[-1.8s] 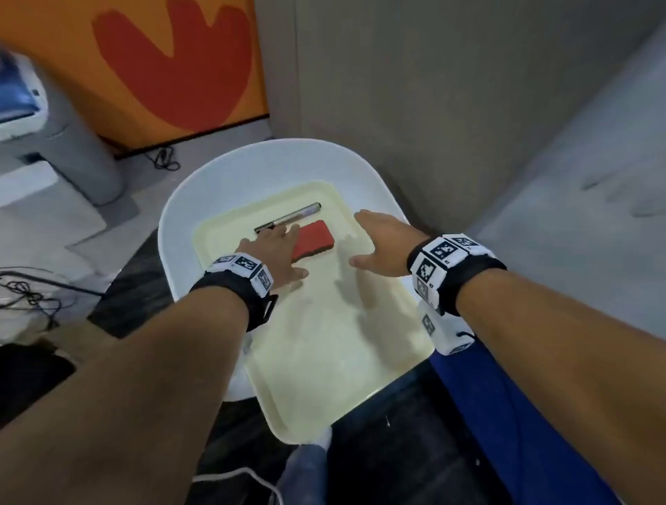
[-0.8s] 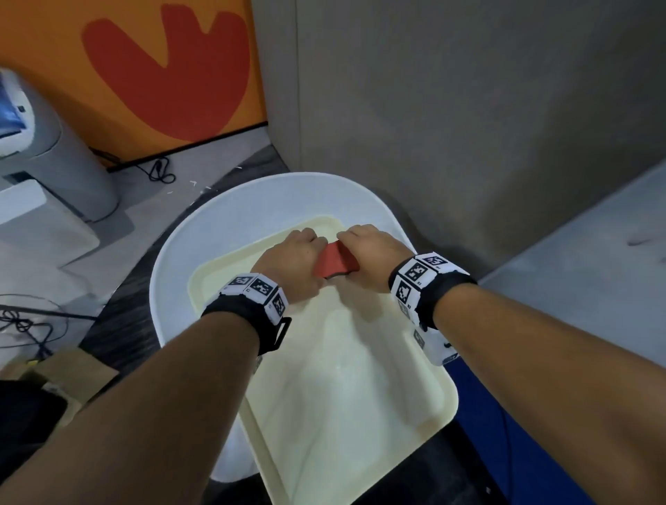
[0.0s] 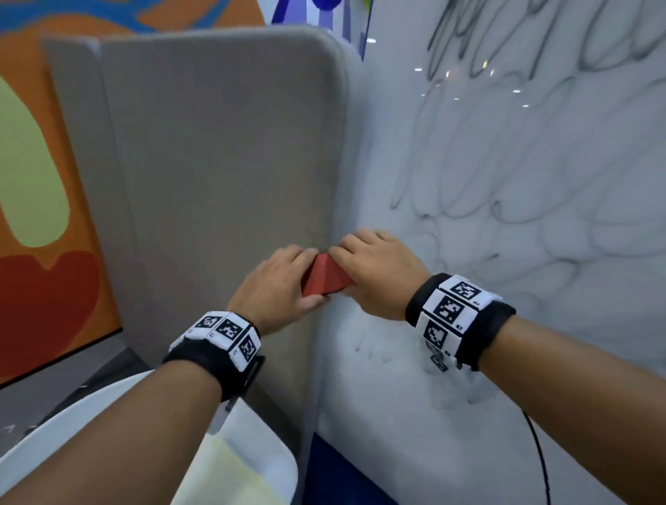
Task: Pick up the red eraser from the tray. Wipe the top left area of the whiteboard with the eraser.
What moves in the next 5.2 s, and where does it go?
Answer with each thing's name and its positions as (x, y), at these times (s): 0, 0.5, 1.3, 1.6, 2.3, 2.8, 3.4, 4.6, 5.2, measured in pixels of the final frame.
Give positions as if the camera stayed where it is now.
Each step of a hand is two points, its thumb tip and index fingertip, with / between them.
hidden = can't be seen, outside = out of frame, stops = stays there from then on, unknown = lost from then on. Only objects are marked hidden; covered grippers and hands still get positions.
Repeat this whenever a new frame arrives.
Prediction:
red whiteboard eraser: (326, 275) (422, 168) outside (458, 31) (471, 30) (453, 52) (459, 59) outside outside
left hand: (331, 300)/(316, 257) (424, 194)/(405, 138) (486, 114)/(404, 56) (488, 116)/(404, 59) (482, 120)/(403, 61) (481, 120)/(400, 66) (474, 124)/(392, 75) (470, 130)/(394, 81) (467, 133)/(396, 86)
right hand: (346, 290)/(335, 259) (460, 194)/(434, 157) outside (485, 70)/(462, 20) (495, 61)/(466, 19) (482, 83)/(456, 48) (490, 89)/(459, 59) (558, 9)/outside (552, 19)/outside

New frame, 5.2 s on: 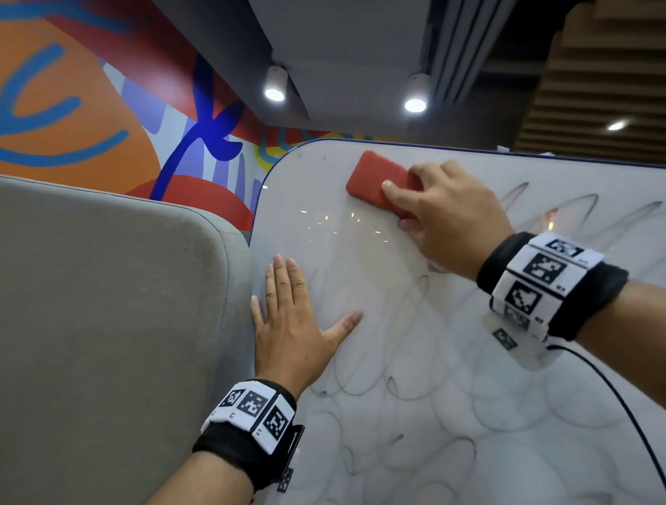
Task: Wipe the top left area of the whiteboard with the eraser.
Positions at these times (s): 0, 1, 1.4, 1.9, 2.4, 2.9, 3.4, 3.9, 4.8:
red whiteboard eraser: (383, 182) (365, 201) (342, 251) (343, 269) (340, 275) (344, 287) (339, 290) (331, 303) (352, 288)
left hand: (357, 310)/(286, 259) (354, 320)/(286, 267) (355, 319)/(289, 269) (355, 322)/(287, 270) (356, 326)/(284, 272) (355, 339)/(281, 278) (353, 353)/(275, 293) (349, 369)/(272, 309) (349, 366)/(273, 307)
right hand: (406, 226)/(392, 188) (394, 236)/(376, 201) (386, 274)/(354, 247) (388, 295)/(358, 269) (382, 299)/(356, 277) (384, 319)/(360, 293) (382, 314)/(362, 296) (376, 334)/(338, 304) (395, 314)/(364, 288)

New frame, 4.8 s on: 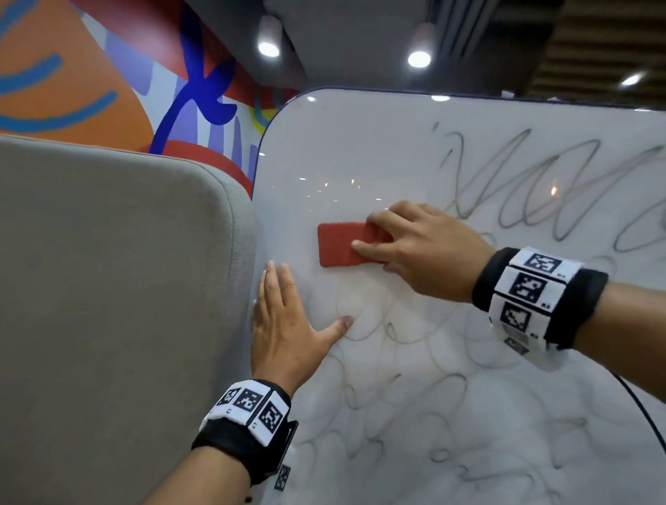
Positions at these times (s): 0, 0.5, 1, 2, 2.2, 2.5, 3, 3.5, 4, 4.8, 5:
red whiteboard eraser: (354, 242) (381, 201) (378, 224) (403, 216) (415, 193) (387, 244) (375, 275) (369, 278) (358, 291) (343, 259) (325, 302)
left hand: (351, 314)/(277, 261) (353, 308)/(278, 258) (382, 305)/(323, 231) (399, 294)/(339, 223) (397, 294)/(340, 224) (395, 300)/(333, 231) (374, 331)/(321, 251) (374, 333)/(316, 255) (369, 340)/(294, 275) (358, 348)/(276, 292) (352, 351)/(268, 305)
right hand: (395, 265)/(365, 241) (419, 230)/(392, 202) (415, 257)/(391, 225) (442, 243)/(420, 217) (452, 226)/(430, 193) (416, 286)/(402, 251) (409, 308)/(396, 284) (398, 316)/(387, 288) (391, 319)/(377, 299) (370, 294)/(359, 269) (359, 324)/(344, 306)

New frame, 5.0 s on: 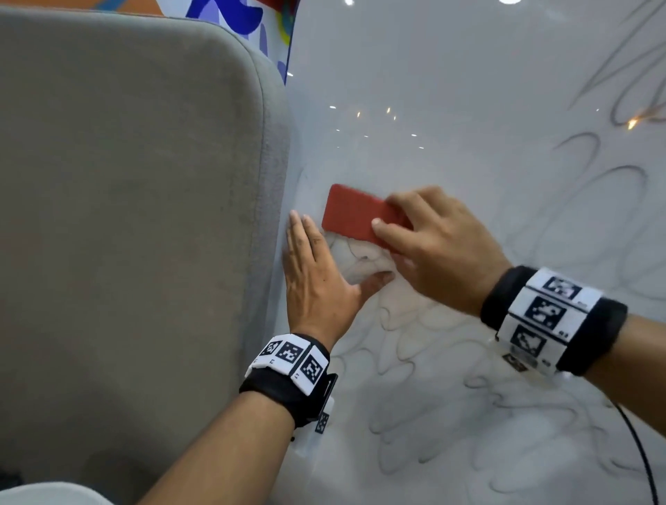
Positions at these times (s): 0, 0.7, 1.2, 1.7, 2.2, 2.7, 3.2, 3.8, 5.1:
red whiteboard eraser: (366, 216) (349, 145) (372, 154) (353, 229) (355, 217) (358, 234) (378, 243) (358, 228) (372, 214)
left hand: (393, 270)/(301, 218) (387, 278)/(292, 229) (382, 279)/(293, 230) (353, 272)/(329, 224) (357, 259)/(328, 193) (342, 286)/(353, 226) (350, 290)/(370, 233) (351, 277)/(352, 223) (364, 261)/(369, 209)
right hand: (403, 242)/(388, 221) (382, 185)/(373, 162) (408, 195)/(397, 165) (395, 275)/(363, 238) (423, 276)/(427, 201) (424, 273)/(431, 203) (429, 276)/(440, 196) (426, 275)/(442, 198) (456, 266)/(492, 158)

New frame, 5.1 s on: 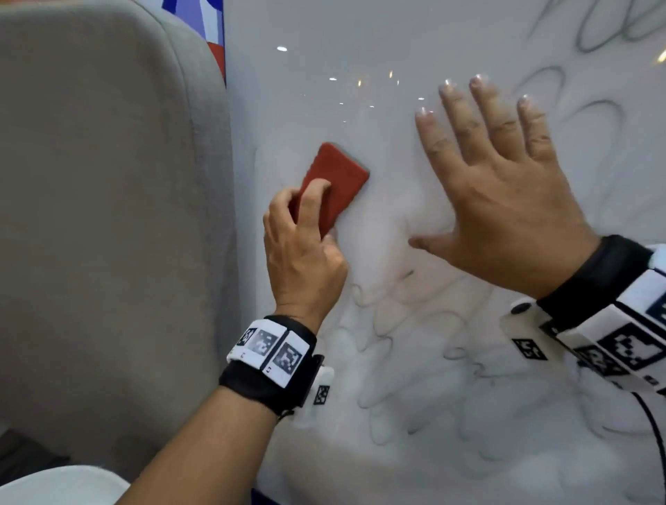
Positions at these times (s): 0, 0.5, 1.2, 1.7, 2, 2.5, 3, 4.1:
red whiteboard eraser: (328, 188) (319, 151) (385, 216) (342, 189) (345, 226) (313, 226) (316, 239) (340, 264)
left hand: (326, 239)/(323, 184) (328, 197)/(317, 141) (361, 259)/(379, 211) (345, 227)/(338, 183) (345, 262)/(338, 222) (313, 266)/(309, 225) (323, 274)/(310, 238) (335, 297)/(332, 265)
right hand: (416, 236)/(439, 113) (431, 232)/(448, 116) (427, 237)/(449, 117) (424, 241)/(446, 120) (422, 240)/(444, 117) (424, 240)/(445, 121) (389, 286)/(382, 184) (392, 284)/(385, 188)

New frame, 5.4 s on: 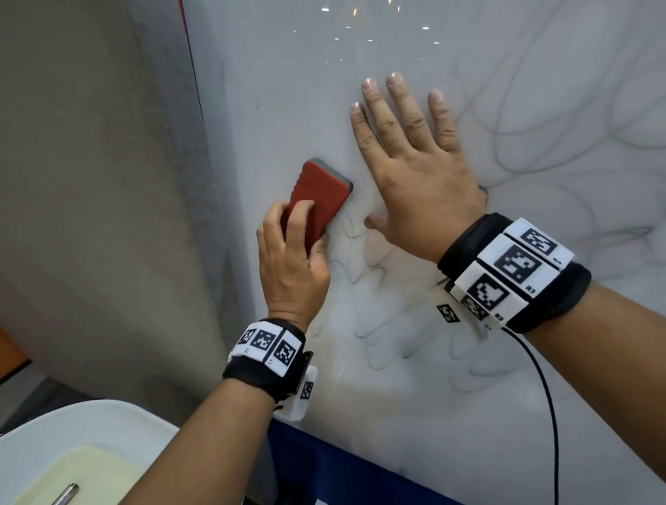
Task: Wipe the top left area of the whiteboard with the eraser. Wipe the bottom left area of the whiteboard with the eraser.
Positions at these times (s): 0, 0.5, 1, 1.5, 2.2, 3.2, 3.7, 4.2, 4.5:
red whiteboard eraser: (315, 203) (335, 217) (317, 230) (269, 221) (315, 258) (315, 263) (304, 269) (300, 283) (298, 277)
left hand: (321, 238)/(308, 202) (338, 249)/(327, 216) (324, 265)/(310, 231) (288, 246)/(263, 218) (319, 288)/(308, 258) (333, 298)/(261, 237) (331, 298)/(259, 243) (327, 300)/(257, 255) (328, 306)/(258, 263)
right hand: (375, 212)/(369, 105) (378, 203)/(368, 106) (368, 220)/(367, 118) (366, 261)/(371, 177) (364, 257)/(370, 179) (353, 264)/(345, 241) (342, 279)/(323, 252) (339, 290)/(317, 265) (336, 286)/(315, 260)

